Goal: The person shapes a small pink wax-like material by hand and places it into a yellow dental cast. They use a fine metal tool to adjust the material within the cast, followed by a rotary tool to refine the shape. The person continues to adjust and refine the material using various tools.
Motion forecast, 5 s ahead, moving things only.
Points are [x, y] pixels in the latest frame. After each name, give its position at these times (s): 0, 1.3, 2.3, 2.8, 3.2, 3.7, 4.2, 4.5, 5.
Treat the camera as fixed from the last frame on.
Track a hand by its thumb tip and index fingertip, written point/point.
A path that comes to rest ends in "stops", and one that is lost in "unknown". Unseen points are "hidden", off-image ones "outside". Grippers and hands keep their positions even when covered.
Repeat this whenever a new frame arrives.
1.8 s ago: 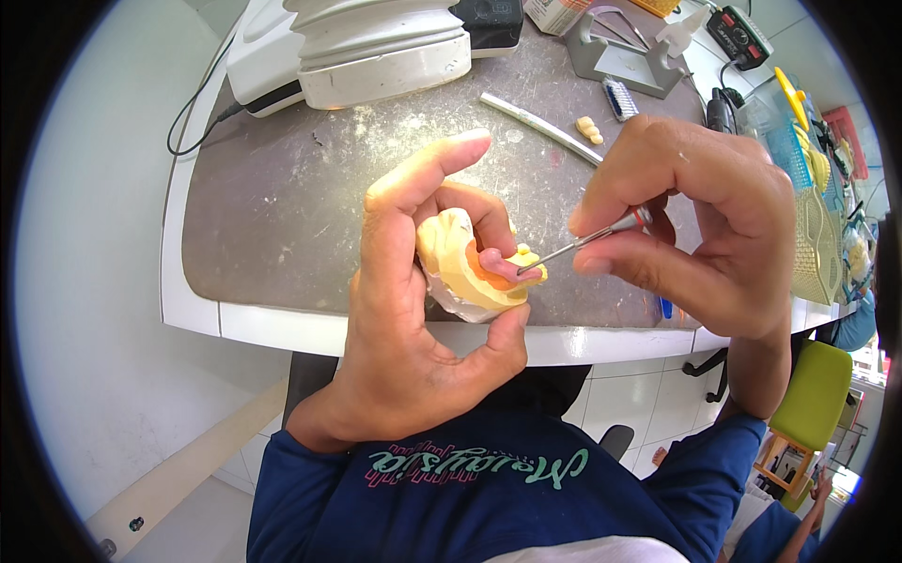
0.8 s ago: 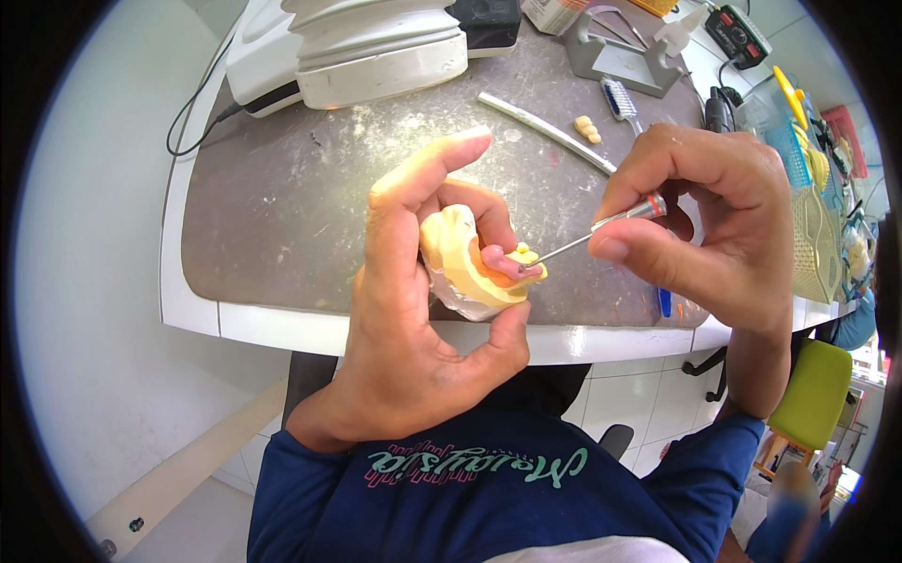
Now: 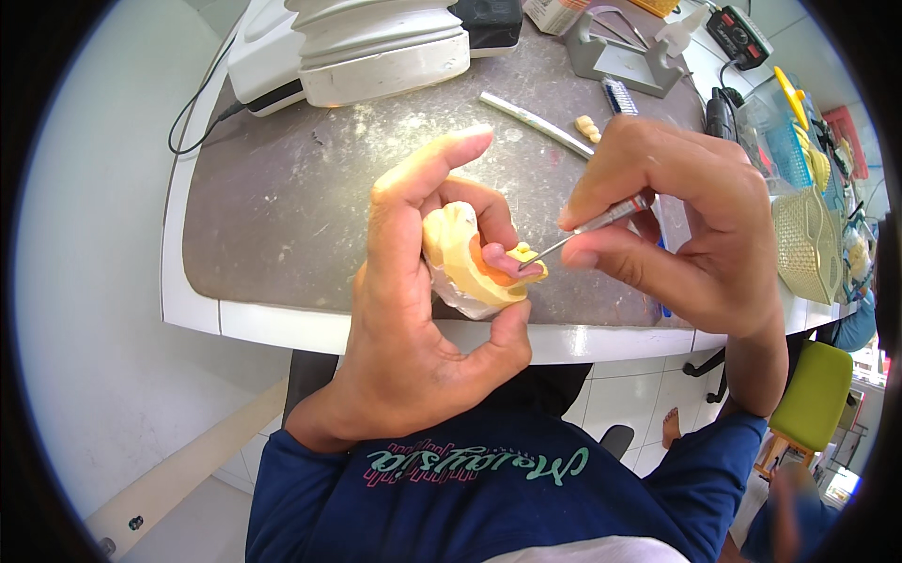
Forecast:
yellow dental cast: [469, 263] [484, 230] [480, 174] [381, 176] [362, 214] [365, 198] [353, 194] stops
small pink dental piece: [509, 262] [518, 232] [497, 211] [505, 214] [513, 196] [519, 176] [543, 191] [513, 199] [509, 209]
small metal screwdriver: [589, 228] [581, 205] [541, 205] [541, 205] [541, 205] [541, 205] [541, 205] [541, 205] [595, 196]
left hand: [513, 307]/[477, 128] [498, 290]/[468, 153] [492, 197]/[489, 135] [411, 213]/[319, 119] [392, 254]/[302, 158] [382, 233]/[328, 174] [539, 223]/[538, 164] [530, 199]/[518, 174] [505, 219]/[508, 200]
right hand: [572, 267]/[593, 230] [607, 205]/[610, 188] [649, 178]/[651, 163] [581, 207]/[559, 189] [539, 206]/[526, 185] [545, 183]/[539, 160] [570, 198]/[567, 171] [591, 172]/[590, 142] [611, 206]/[603, 185]

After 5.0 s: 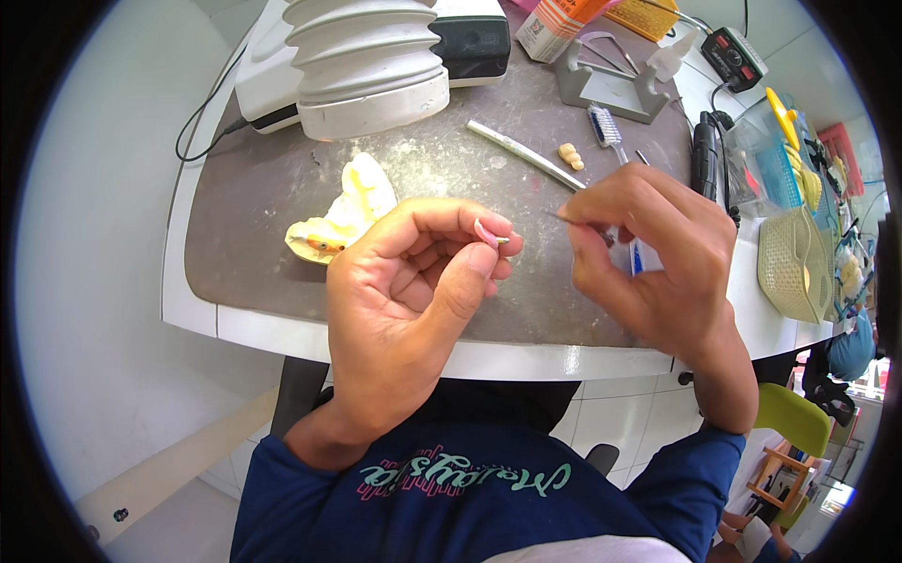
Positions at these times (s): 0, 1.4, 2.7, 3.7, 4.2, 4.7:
small pink dental piece: [486, 234] [509, 234] [489, 235] [514, 276] [523, 276] [501, 249]
small metal screwdriver: [571, 221] [546, 223] hidden [562, 226] stops
black corded rotary handpiece: [705, 158] [705, 158] [705, 158] [704, 178] [709, 173] [777, 224]
metal bur with thicker tip: hidden hidden [720, 297] [688, 277] [721, 322] [758, 387]
left hand: [482, 242]/[488, 225] [500, 248]/[510, 224] [482, 237]/[463, 197] [499, 281]/[511, 231] [501, 276]/[512, 260] [486, 271]/[496, 247]
right hand: [589, 230]/[579, 211] [567, 231]/[557, 209] [530, 240]/[536, 227] [687, 195]/[723, 231] [704, 206]/[709, 236] [790, 292]/[766, 269]

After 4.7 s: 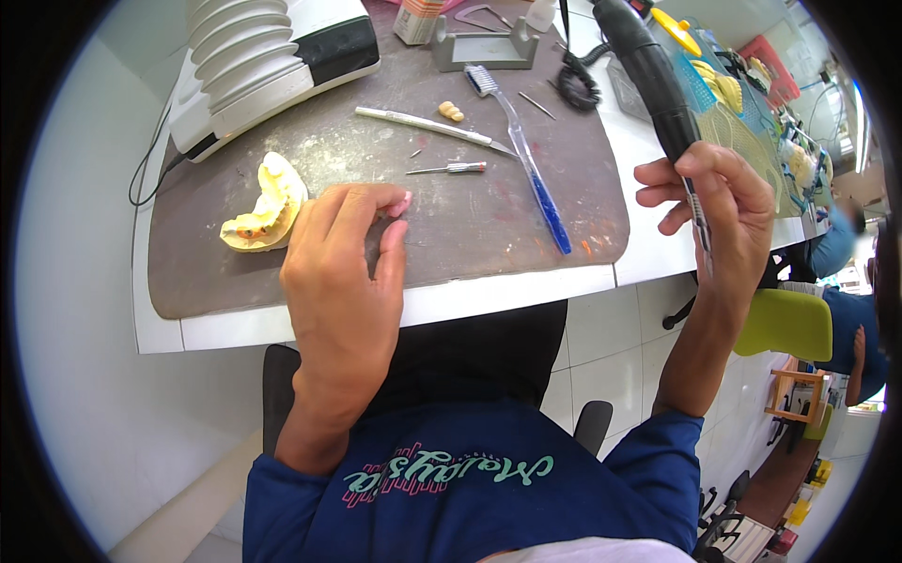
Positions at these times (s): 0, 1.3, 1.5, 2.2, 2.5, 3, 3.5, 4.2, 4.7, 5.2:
black corded rotary handpiece: [662, 101] [729, 297] [675, 253] [612, 258] [606, 257] [606, 265] [609, 265] [610, 263] [608, 260] [609, 256]
metal bur with thicker tip: [709, 266] [820, 223] [729, 137] [593, 100] [553, 96] stops
thin metal bur: [560, 98] [560, 98] [560, 98] [578, 116] [586, 124] [598, 138] [604, 132] [605, 131] [600, 132] [587, 130]
left hand: [396, 231]/[394, 204] [697, 354]/[714, 296] [680, 330]/[673, 273] [635, 323]/[628, 278] [627, 330]/[620, 279] [623, 332]/[617, 283] [623, 333]/[615, 282] [623, 333]/[616, 287] [624, 330]/[618, 282] [627, 326]/[626, 278]
right hand: [704, 160]/[670, 148] [771, 328]/[716, 245] [691, 282]/[680, 225] [562, 69]/[567, 94] [588, 99]/[593, 97] [604, 101]/[596, 79] [601, 92]/[591, 71] [612, 119]/[598, 108] [605, 125]/[590, 111] [620, 191]/[636, 204]

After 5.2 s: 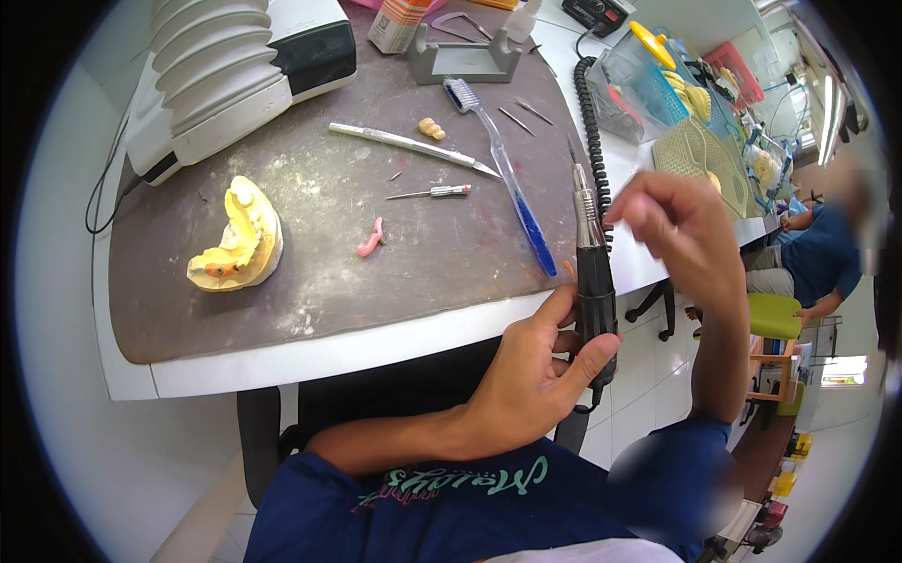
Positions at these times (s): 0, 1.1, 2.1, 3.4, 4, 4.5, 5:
small pink dental piece: [372, 239] [372, 239] [393, 260] [362, 266] stops
black corded rotary handpiece: [595, 277] [643, 371] [522, 302] [544, 382] [536, 390] [533, 389] [529, 388]
thin metal bur: [571, 149] hidden [423, 158] [402, 275] [393, 293] stops
left hand: [612, 342]/[606, 294] [542, 323]/[571, 289] [377, 268]/[374, 248] [354, 307]/[328, 252] [358, 303]/[328, 270] [365, 312]/[333, 279] [366, 307]/[332, 279]
right hand: [607, 214]/[618, 223] [608, 467]/[574, 461] [416, 264]/[434, 234] [419, 322]/[434, 292] [403, 354]/[443, 310] [403, 353]/[440, 310] [397, 359]/[434, 315]

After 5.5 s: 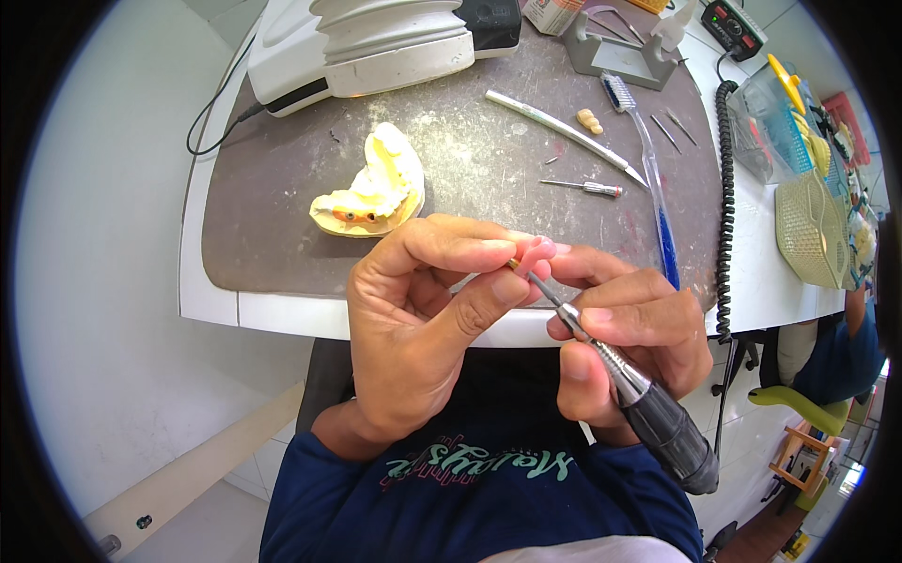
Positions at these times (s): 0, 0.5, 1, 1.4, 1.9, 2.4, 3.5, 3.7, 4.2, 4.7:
black corded rotary handpiece: [651, 407] [654, 405] [653, 404] [653, 405] [654, 404] [655, 404] [655, 404] [655, 407] [655, 411] [806, 317]
thin metal bur: [541, 284] [541, 287] [541, 286] [543, 288] [542, 288] [542, 287] [540, 290] [542, 290] [540, 291] [685, 288]
right hand: [535, 349]/[587, 315] [537, 349]/[589, 315] [542, 346]/[589, 313] [542, 346]/[593, 316] [542, 339]/[593, 316] [543, 340]/[589, 313] [551, 351]/[594, 319] [559, 362]/[598, 315] [556, 344]/[594, 320] [725, 272]/[725, 283]

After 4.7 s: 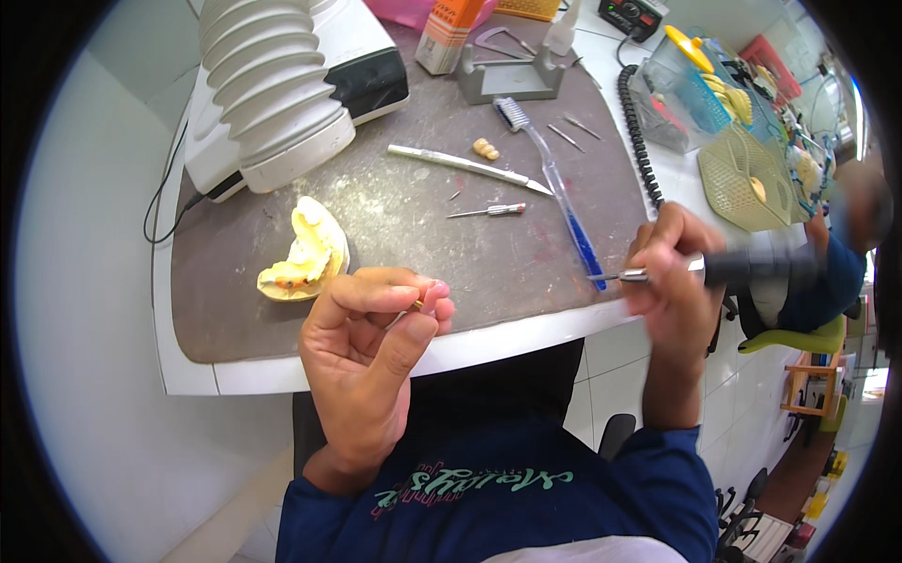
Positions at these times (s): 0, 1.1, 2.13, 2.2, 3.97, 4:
yellow dental cast: [307, 253] [307, 253] [307, 253] [307, 253] [335, 238] [337, 232]
small pink dental piece: [433, 296] [473, 219] [461, 204] [463, 203] [506, 251] [506, 251]
black corded rotary handpiece: [733, 267] [604, 135] stops
blue and clear toothbrush: [555, 183] [556, 179] [606, 243] [623, 219] [531, 163] [531, 163]
left hand: [429, 323]/[405, 302] [454, 248]/[453, 199] [449, 233]/[449, 195] [449, 235]/[448, 198] [319, 286]/[306, 220] [326, 280]/[311, 213]
right hand: [638, 252]/[645, 262] [559, 205]/[569, 171] [642, 247]/[633, 205] [645, 231]/[637, 191] [527, 254]/[516, 237] [527, 254]/[518, 237]

